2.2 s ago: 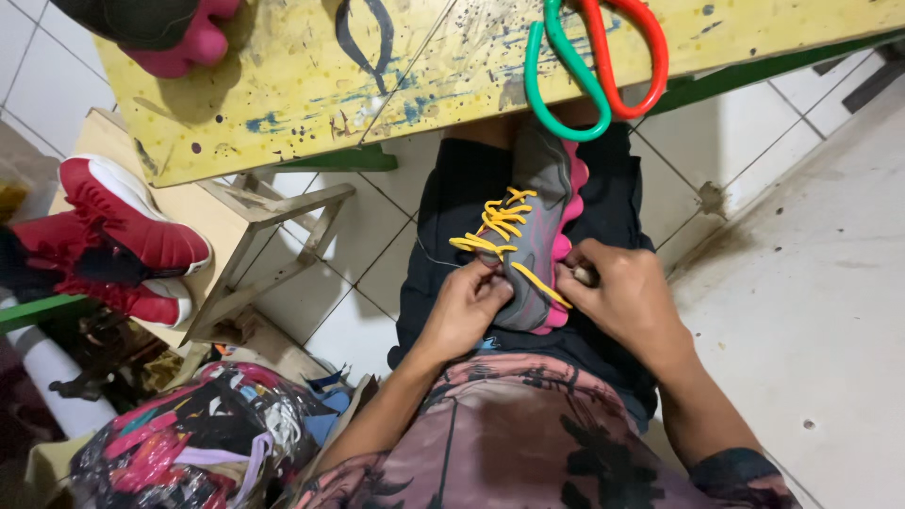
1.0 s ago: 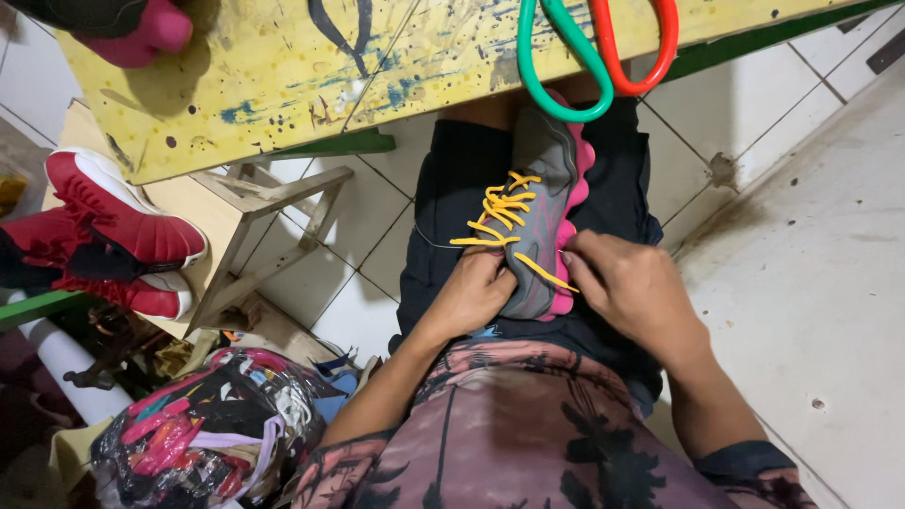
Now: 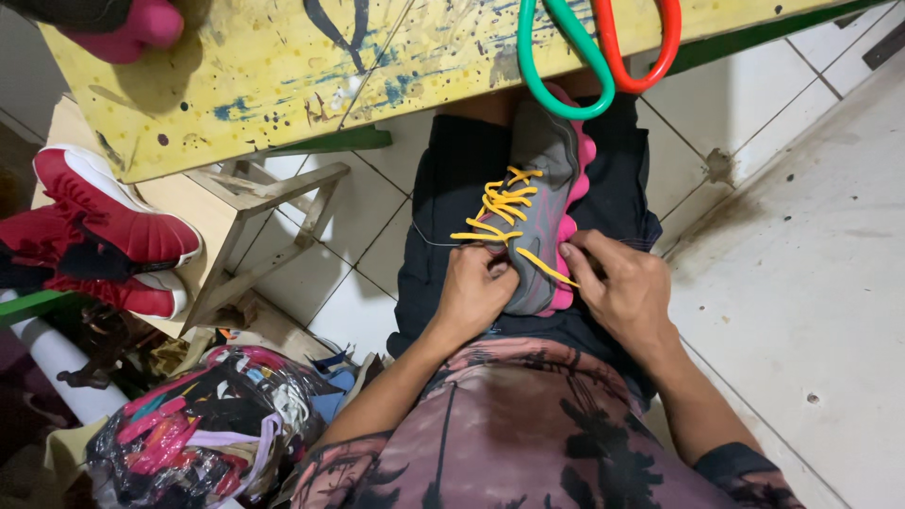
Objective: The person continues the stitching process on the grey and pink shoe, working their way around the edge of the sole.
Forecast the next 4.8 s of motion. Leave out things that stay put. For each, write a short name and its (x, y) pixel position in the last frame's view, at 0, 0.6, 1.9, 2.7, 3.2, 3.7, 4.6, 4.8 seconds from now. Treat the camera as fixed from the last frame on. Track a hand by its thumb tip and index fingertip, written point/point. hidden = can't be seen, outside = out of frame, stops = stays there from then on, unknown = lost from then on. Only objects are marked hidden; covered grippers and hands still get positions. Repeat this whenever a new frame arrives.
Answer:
stitching awl: (577, 252) (614, 259) (589, 257) hidden hidden (567, 239) hidden hidden
pink stitching thread: hidden (589, 251) (572, 250) (679, 290) (585, 248) (578, 248) (563, 248) (567, 249)
left hand: (508, 268)/(511, 275) (515, 261)/(520, 255) (515, 247)/(517, 273) (495, 248)/(511, 226) (508, 232)/(518, 214) (501, 244)/(511, 223) (506, 237)/(521, 227) (491, 244)/(501, 229)
right hand: (567, 251)/(570, 253) (621, 259)/(609, 258) (582, 256)/(578, 241) (799, 347)/(782, 364) (788, 260)/(792, 267) (555, 239)/(554, 232) (537, 284)/(573, 282) (542, 285)/(575, 283)

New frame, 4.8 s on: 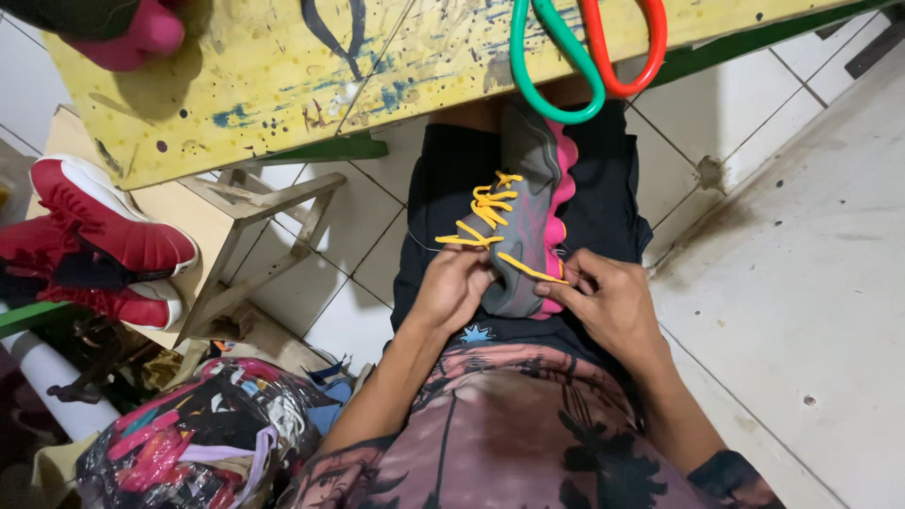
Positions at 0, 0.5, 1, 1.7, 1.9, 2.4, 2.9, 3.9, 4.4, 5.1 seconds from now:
grey and pink shoe with yellow laces: (534, 211) (533, 210) (535, 211) (528, 212) (528, 207) (520, 209) (514, 209) (516, 209) (521, 207) (523, 204)
stitching awl: hidden (592, 291) (585, 288) (622, 279) (632, 276) (660, 269) (580, 294) (580, 281) (578, 272) (571, 261)
pink stitching thread: (561, 253) hidden hidden hidden hidden (611, 246) (593, 235) (595, 232) (592, 228) (611, 218)
left hand: (487, 250)/(497, 235) (506, 263)/(523, 240) (520, 259)/(525, 228) (501, 263)/(506, 245) (496, 264)/(503, 257) (506, 293)/(510, 256) (493, 293)/(496, 268) (496, 287)/(498, 263) (513, 290)/(513, 258) (514, 281)/(516, 259)
right hand: (538, 289)/(570, 287) (545, 303)/(565, 300) (548, 290)/(562, 267) (535, 292)/(545, 277) (534, 291)/(543, 273) (691, 220)/(712, 218) (550, 283)/(540, 270) (553, 268)/(538, 257) (557, 269)/(543, 259) (544, 257)/(542, 255)

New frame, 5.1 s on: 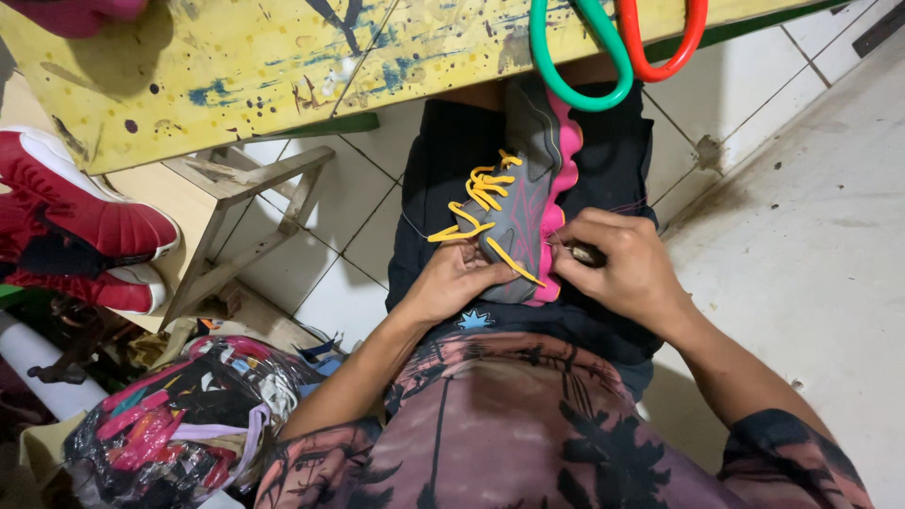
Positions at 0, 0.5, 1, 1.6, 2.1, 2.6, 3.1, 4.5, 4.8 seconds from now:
stitching awl: (583, 253) (587, 248) (589, 248) (582, 248) (572, 243) (582, 247) (601, 240) (604, 259) (589, 251)
pink stitching thread: (625, 208) (624, 209) (623, 210) (621, 210) (619, 210) (614, 208) (608, 217) (630, 219) (625, 213)
left hand: (520, 272)/(522, 248) (494, 260)/(499, 268) (484, 248)/(492, 237) (510, 243)/(521, 242) (506, 247)/(512, 252) (516, 251)/(522, 253) (522, 251)/(531, 243) (512, 250)/(519, 243) (503, 250)/(511, 242)
right hand: (554, 249)/(551, 246) (565, 248)/(567, 249) (572, 251)/(570, 256) (566, 242)/(566, 252) (576, 247)/(578, 248) (574, 247)/(565, 240) (605, 236)/(597, 232) (589, 250)/(584, 226) (572, 230)/(569, 209)

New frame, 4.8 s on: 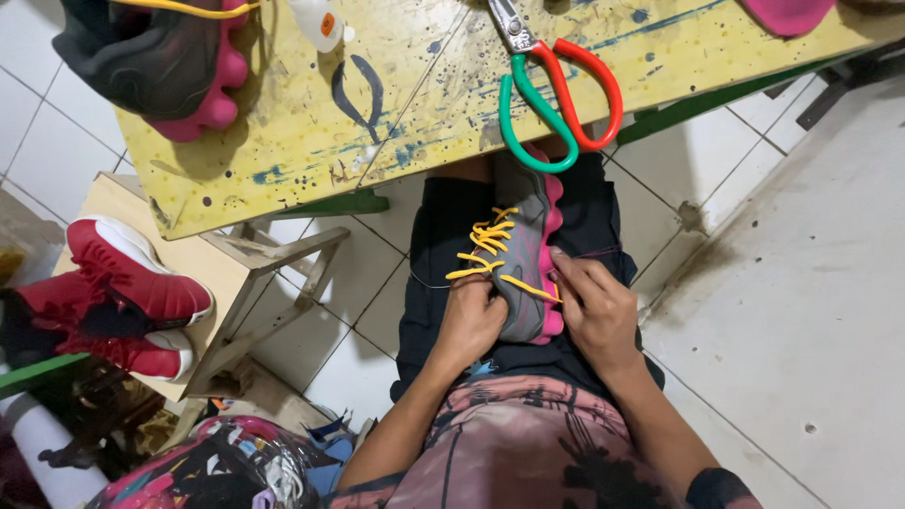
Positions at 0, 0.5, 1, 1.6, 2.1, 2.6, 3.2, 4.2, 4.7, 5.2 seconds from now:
stitching awl: (571, 288) hidden hidden hidden (583, 309) (674, 300) (581, 315) (626, 301) (649, 294) (589, 324)
pink stitching thread: (597, 254) (598, 281) (593, 276) (565, 279) (612, 284) (592, 293) hidden hidden (576, 274) (592, 286)
left hand: (499, 296)/(506, 289) (499, 297)/(499, 305) (501, 292)/(498, 309) (480, 282)/(494, 269) (491, 280)/(497, 267) (510, 288)/(520, 265) (504, 303)/(516, 279) (514, 294)/(519, 283) (522, 312)/(523, 296) (512, 323)/(515, 304)
right hand: (555, 272)/(550, 254) (705, 303)/(664, 291) (813, 257)/(865, 242) (586, 249)/(579, 260) (540, 314)/(570, 315) (640, 291)/(640, 303) (538, 318)/(550, 279) (532, 320)/(546, 298) (684, 247)/(706, 243) (559, 311)/(546, 301)

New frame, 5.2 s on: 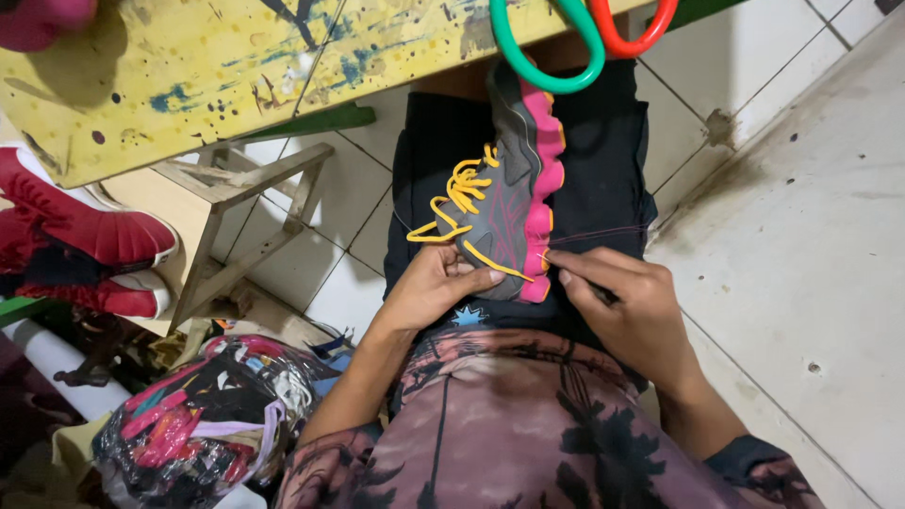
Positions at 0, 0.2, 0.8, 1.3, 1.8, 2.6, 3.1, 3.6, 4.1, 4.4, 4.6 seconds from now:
stitching awl: (594, 287) (589, 282) (588, 278) (583, 267) (568, 248) (570, 238) (561, 237) (570, 244) (625, 230) (596, 288) (598, 267)
pink stitching thread: (600, 232) (597, 233) (598, 232) (604, 227) hidden hidden hidden hidden (586, 225) (600, 225) (581, 225)
left hand: (503, 275)/(508, 251) (503, 276)/(508, 253) (506, 276)/(510, 255) (510, 279)/(513, 255) (513, 271)/(516, 251) (474, 245)/(480, 236) (499, 245)/(507, 254) (493, 253)/(496, 261) (496, 257)/(501, 260) (491, 255)/(493, 260) (507, 249)/(505, 260)
right hand: (558, 271)/(543, 259) (555, 270)/(543, 266) (558, 266)/(543, 262) (555, 260)/(541, 259) (542, 251)/(553, 251) (561, 243)/(562, 247) (558, 240)/(561, 244) (554, 243)/(552, 246) (624, 231)/(617, 223) (587, 260)/(577, 272) (596, 240)/(587, 248)

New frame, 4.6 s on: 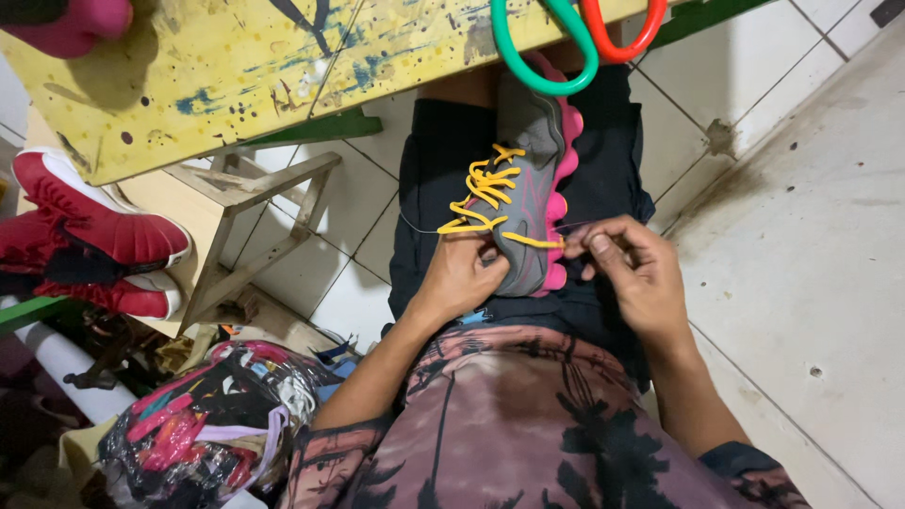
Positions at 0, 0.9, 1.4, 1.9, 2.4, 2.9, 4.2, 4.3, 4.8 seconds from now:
stitching awl: (597, 264) (584, 246) (896, 269) hidden hidden hidden (605, 266) (659, 249) (661, 255)
pink stitching thread: (580, 223) (613, 221) (624, 220) (605, 223) (612, 214) (621, 212) (607, 217) (584, 236) (599, 216)
left hand: (509, 247)/(507, 258) (504, 237)/(510, 251) (504, 232)/(503, 257) (499, 232)/(493, 263) (470, 221)/(477, 246) (497, 255)/(518, 229) (509, 282)/(509, 262) stops
right hand: (595, 238)/(586, 246) (561, 230)/(555, 225) (877, 216)/(862, 220) (540, 274)/(562, 230) (534, 270)/(575, 274) (537, 274)/(559, 237) (558, 281)/(562, 246) (607, 246)/(612, 222) (640, 229)/(639, 225)

